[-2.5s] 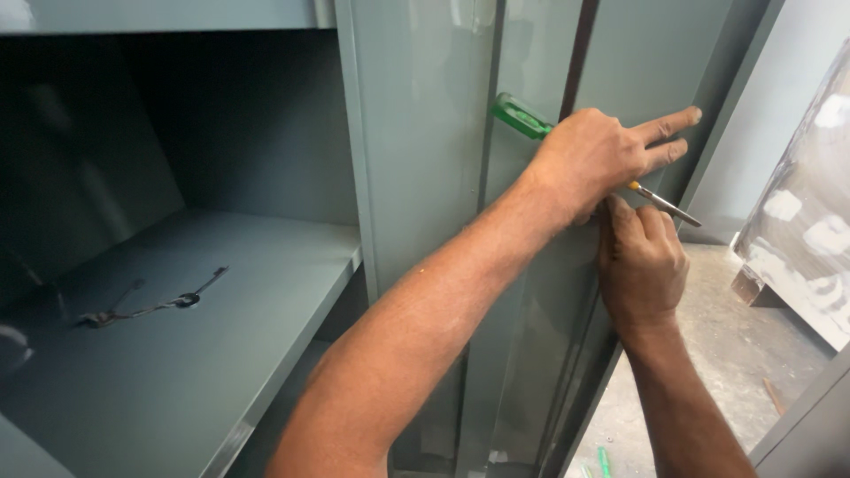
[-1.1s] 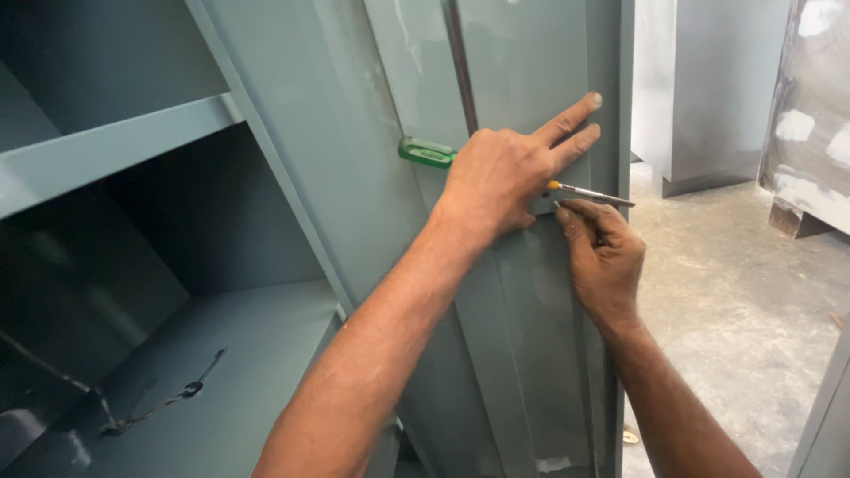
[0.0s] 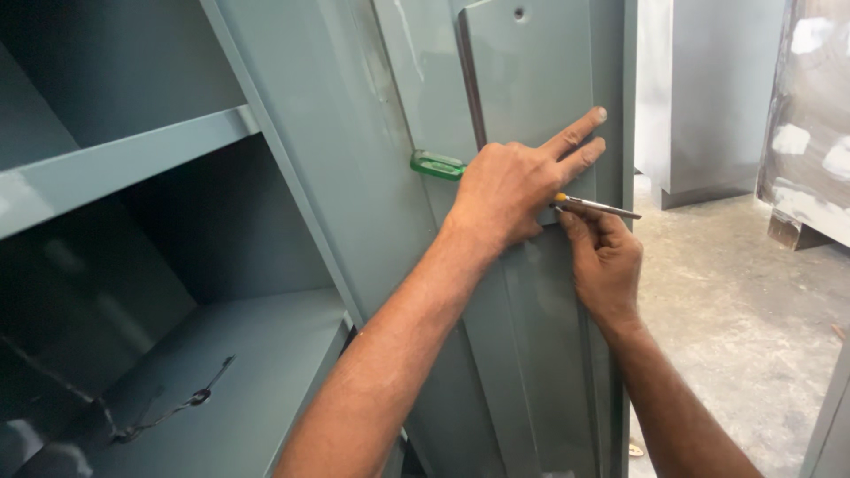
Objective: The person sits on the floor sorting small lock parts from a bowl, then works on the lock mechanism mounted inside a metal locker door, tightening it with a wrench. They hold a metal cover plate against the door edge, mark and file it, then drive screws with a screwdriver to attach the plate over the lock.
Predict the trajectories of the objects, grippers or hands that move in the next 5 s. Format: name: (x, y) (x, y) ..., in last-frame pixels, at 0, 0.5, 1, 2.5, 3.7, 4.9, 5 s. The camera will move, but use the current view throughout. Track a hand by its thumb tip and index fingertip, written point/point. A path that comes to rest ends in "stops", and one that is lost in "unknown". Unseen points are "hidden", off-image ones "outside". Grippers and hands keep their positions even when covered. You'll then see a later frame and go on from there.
green-handled screwdriver: (538, 191) (540, 188) (542, 186) (552, 197) (554, 180) (570, 175) (572, 174)
grey metal cover plate: (534, 106) (537, 104) (538, 104) (548, 119) (551, 96) (565, 91) (569, 90)
left hand: (523, 209)/(595, 140) (528, 202)/(593, 141) (528, 199)/(595, 139) (527, 208)/(601, 149) (534, 186)/(602, 131) (553, 169)/(617, 124) (557, 169)/(622, 124)
right hand: (568, 217)/(567, 206) (561, 214)/(561, 200) (552, 216)/(556, 207) (558, 223)/(566, 219) (564, 218)/(559, 202) (573, 211)/(577, 208) (577, 210)/(585, 213)

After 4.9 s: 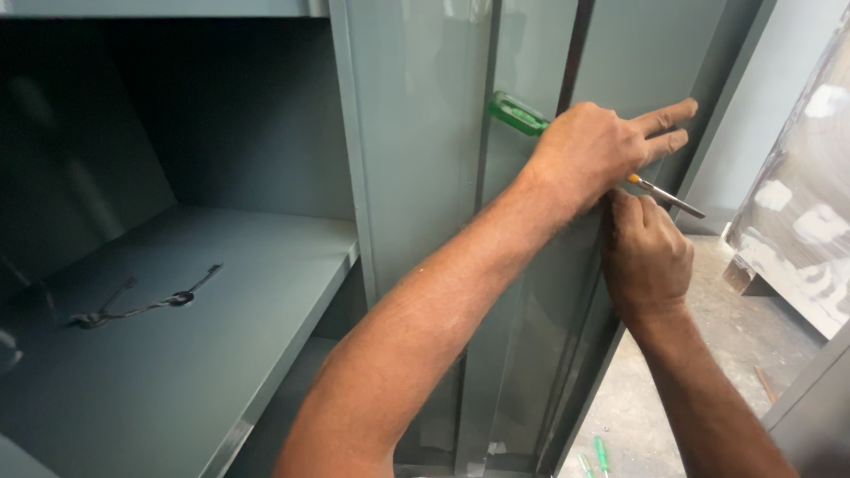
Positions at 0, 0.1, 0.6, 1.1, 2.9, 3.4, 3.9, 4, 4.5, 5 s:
green-handled screwdriver: (611, 166) (613, 166) (624, 162) (623, 159) (601, 171) (598, 139) (591, 131) (580, 114) (547, 185) (548, 177)
grey metal cover plate: (637, 77) (641, 77) (651, 72) (650, 67) (635, 82) (608, 87) (602, 93) (606, 94) (600, 101) (612, 103)
left hand: (596, 156)/(677, 126) (600, 157)/(681, 127) (605, 155)/(680, 125) (627, 144)/(700, 117) (586, 198)/(664, 136) (628, 146)/(668, 98) (631, 143)/(643, 33) (634, 146)/(630, 19) (556, 223)/(625, 90) (558, 217)/(632, 89)
right hand: (610, 202)/(614, 200) (614, 201)/(621, 207) (612, 195)/(623, 215) (621, 188)/(637, 208) (619, 359)/(620, 375) unknown

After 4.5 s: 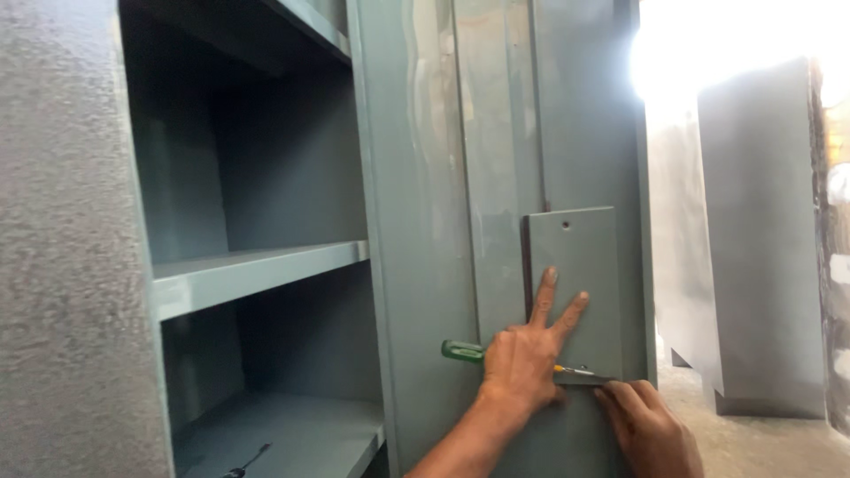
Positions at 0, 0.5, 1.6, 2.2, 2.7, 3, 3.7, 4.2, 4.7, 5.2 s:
right hand: (603, 398)/(610, 388) (621, 265)/(619, 252) (585, 232)/(583, 224) (585, 228)/(581, 222) (592, 231)/(581, 220) (581, 226)/(581, 223) (580, 227)/(580, 221) (578, 226)/(577, 222) (576, 228)/(580, 224) (574, 228)/(583, 228)

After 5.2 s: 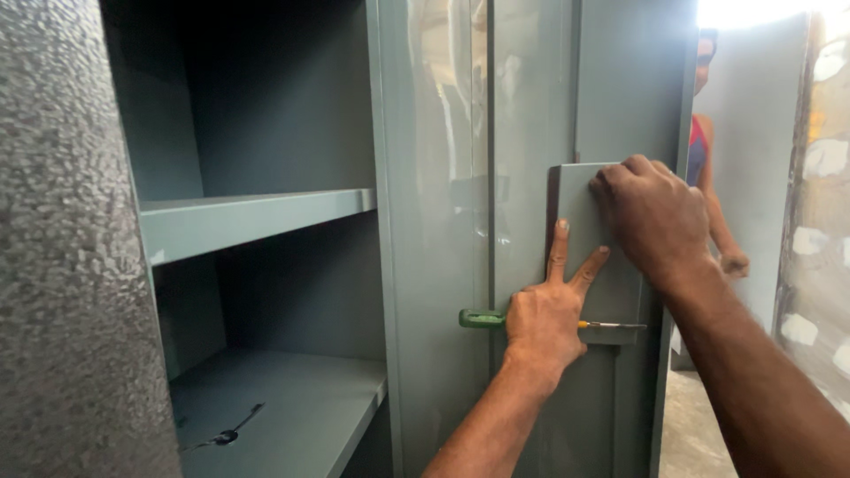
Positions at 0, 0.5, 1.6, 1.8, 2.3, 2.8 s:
small metal screw: hidden hidden hidden hidden (651, 157) (605, 180)
left hand: (576, 347)/(603, 244) (575, 340)/(605, 243) (573, 335)/(607, 243) (573, 337)/(606, 244) (575, 350)/(613, 247) (563, 333)/(619, 238)
right hand: (599, 184)/(608, 185) (604, 187)/(608, 184) (645, 174)/(643, 167) (655, 175)/(662, 174) (650, 164)/(658, 167) (617, 179)/(618, 177)

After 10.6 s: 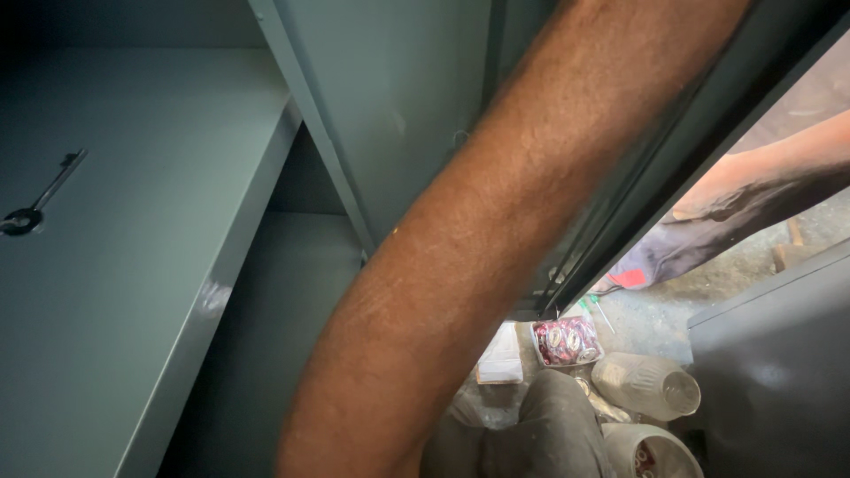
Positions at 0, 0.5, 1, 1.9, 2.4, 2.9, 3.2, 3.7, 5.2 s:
green-handled screwdriver: hidden hidden outside outside outside outside outside (817, 358) (832, 138)
grey metal cover plate: hidden hidden outside outside hidden hidden hidden hidden (601, 34)
right hand: (681, 96)/(686, 88) (683, 81)/(690, 73) (687, 43)/(694, 34) (706, 39)/(713, 27) (679, 248)/(674, 234) (613, 297)/(604, 288) (633, 470)/(621, 435) outside outside

